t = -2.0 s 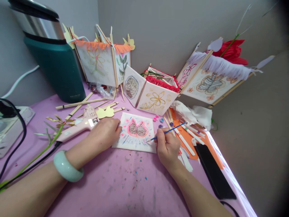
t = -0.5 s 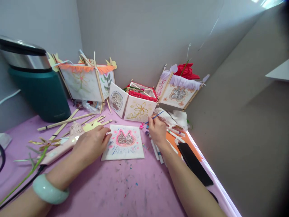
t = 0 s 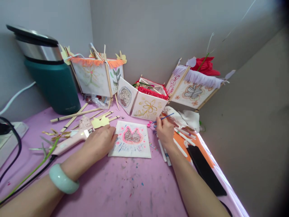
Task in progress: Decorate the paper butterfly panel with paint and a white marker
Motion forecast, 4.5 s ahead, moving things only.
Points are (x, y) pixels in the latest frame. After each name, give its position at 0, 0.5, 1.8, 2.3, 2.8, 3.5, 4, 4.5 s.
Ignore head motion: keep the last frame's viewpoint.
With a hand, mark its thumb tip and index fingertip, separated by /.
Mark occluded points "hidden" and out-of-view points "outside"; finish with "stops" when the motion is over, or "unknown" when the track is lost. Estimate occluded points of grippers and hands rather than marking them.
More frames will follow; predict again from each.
blue paintbrush: (163, 118) (160, 134) (158, 135) (158, 135) (156, 135) stops
right hand: (158, 117)/(156, 121) (154, 135)/(150, 142) (152, 135)/(150, 144) (152, 135)/(150, 143) (150, 135)/(149, 143) (149, 136)/(147, 145) stops

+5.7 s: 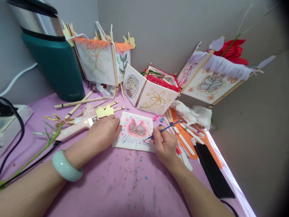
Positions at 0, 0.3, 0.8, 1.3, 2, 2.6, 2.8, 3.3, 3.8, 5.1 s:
blue paintbrush: (163, 130) (175, 124) (172, 111) (167, 123) (157, 128) (155, 128) stops
right hand: (156, 130)/(153, 139) (168, 123)/(163, 127) (166, 111)/(163, 116) (160, 121)/(155, 129) (149, 128)/(147, 137) (147, 129)/(145, 137) (146, 129)/(144, 138) (147, 130)/(146, 140) (145, 129)/(144, 139) (145, 130)/(143, 139)

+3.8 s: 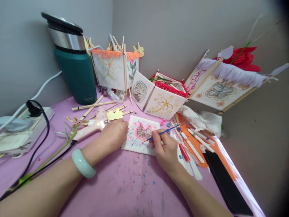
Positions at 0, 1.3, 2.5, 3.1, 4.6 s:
blue paintbrush: (163, 133) (162, 133) (162, 134) (165, 134) (242, 120)
left hand: (128, 127)/(125, 131) (127, 127)/(126, 131) (127, 127)/(126, 130) (127, 127)/(127, 129) (126, 109)/(120, 121)
right hand: (154, 133)/(152, 143) (154, 134)/(151, 142) (155, 134)/(152, 144) (159, 132)/(156, 140) (222, 114)/(210, 116)

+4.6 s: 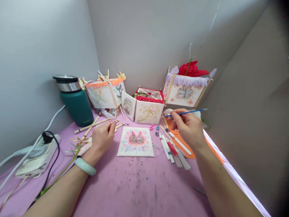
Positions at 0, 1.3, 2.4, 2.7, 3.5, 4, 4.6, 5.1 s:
blue paintbrush: (186, 113) (115, 131) (118, 127) (116, 124) (123, 132) (125, 134) (112, 127) (117, 134)
white marker with dark band: (164, 148) (164, 148) (164, 148) (164, 148) (136, 157) (134, 148) (139, 147) (138, 155)
small white cap of dark-banded marker: hidden hidden hidden hidden (128, 142) (129, 144) (118, 130) (123, 136)
left hand: (115, 123)/(111, 133) (120, 123)/(120, 128) (124, 127)/(125, 131) (122, 125)/(124, 129) (131, 134)/(130, 140) (134, 135)/(131, 144) (118, 121)/(119, 127) (125, 127)/(122, 135)
right hand: (173, 112)/(171, 115) (161, 130)/(160, 133) (174, 137)/(175, 140) (161, 142)/(164, 145) (131, 145)/(132, 153) (131, 152)/(131, 161) (134, 147)/(137, 157) (133, 143)/(127, 152)

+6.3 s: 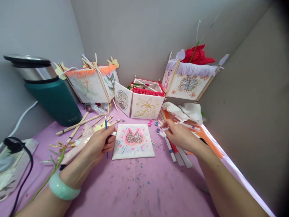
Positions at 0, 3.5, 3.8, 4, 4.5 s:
blue paintbrush: (107, 136) hidden (109, 128) (104, 135) (114, 145)
white marker with dark band: (168, 131) (129, 135) (139, 126) (139, 124) (148, 145)
small white cap of dark-banded marker: (114, 133) hidden hidden (114, 132) (122, 140)
right hand: (169, 130)/(164, 128) (124, 137)/(125, 139) (132, 127)/(132, 128) (135, 124)/(135, 124) (144, 145)/(141, 143)

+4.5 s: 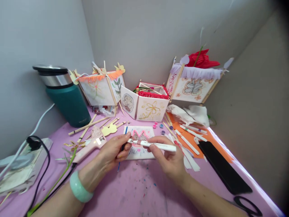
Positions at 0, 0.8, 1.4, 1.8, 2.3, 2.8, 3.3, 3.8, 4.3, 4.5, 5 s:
blue paintbrush: (123, 145) (119, 139) (117, 135) (138, 142) (131, 147) (130, 146) (123, 145) (120, 145) (114, 148) (114, 148) (116, 153)
white marker with dark band: (156, 146) (160, 148) (170, 150) (170, 150) (170, 150) (170, 150) (170, 150) (170, 150) (170, 150) (170, 150) hidden
white marker with orange band: (187, 142) (187, 142) (187, 142) (156, 145) (150, 159) (148, 158) (147, 162) (148, 152) (177, 125) (172, 125) (166, 137)
small white cap of dark-banded marker: (130, 141) (148, 139) (162, 136) (162, 136) (162, 136) (162, 136) (162, 136) (162, 136) (162, 136) hidden hidden
small white cap of orange-banded marker: (177, 131) (177, 131) (178, 132) (145, 140) (139, 146) (138, 146) (131, 136) (128, 136) (120, 139) (119, 140) (122, 145)
right hand: (152, 146)/(149, 143) (154, 146)/(151, 145) (190, 141)/(191, 144) (166, 148)/(165, 152) (148, 153)/(143, 164) (146, 153)/(144, 166) (147, 160)/(143, 175) (148, 154)/(143, 151) (183, 134)/(169, 115) (169, 126)/(163, 125) (159, 137)/(160, 139)

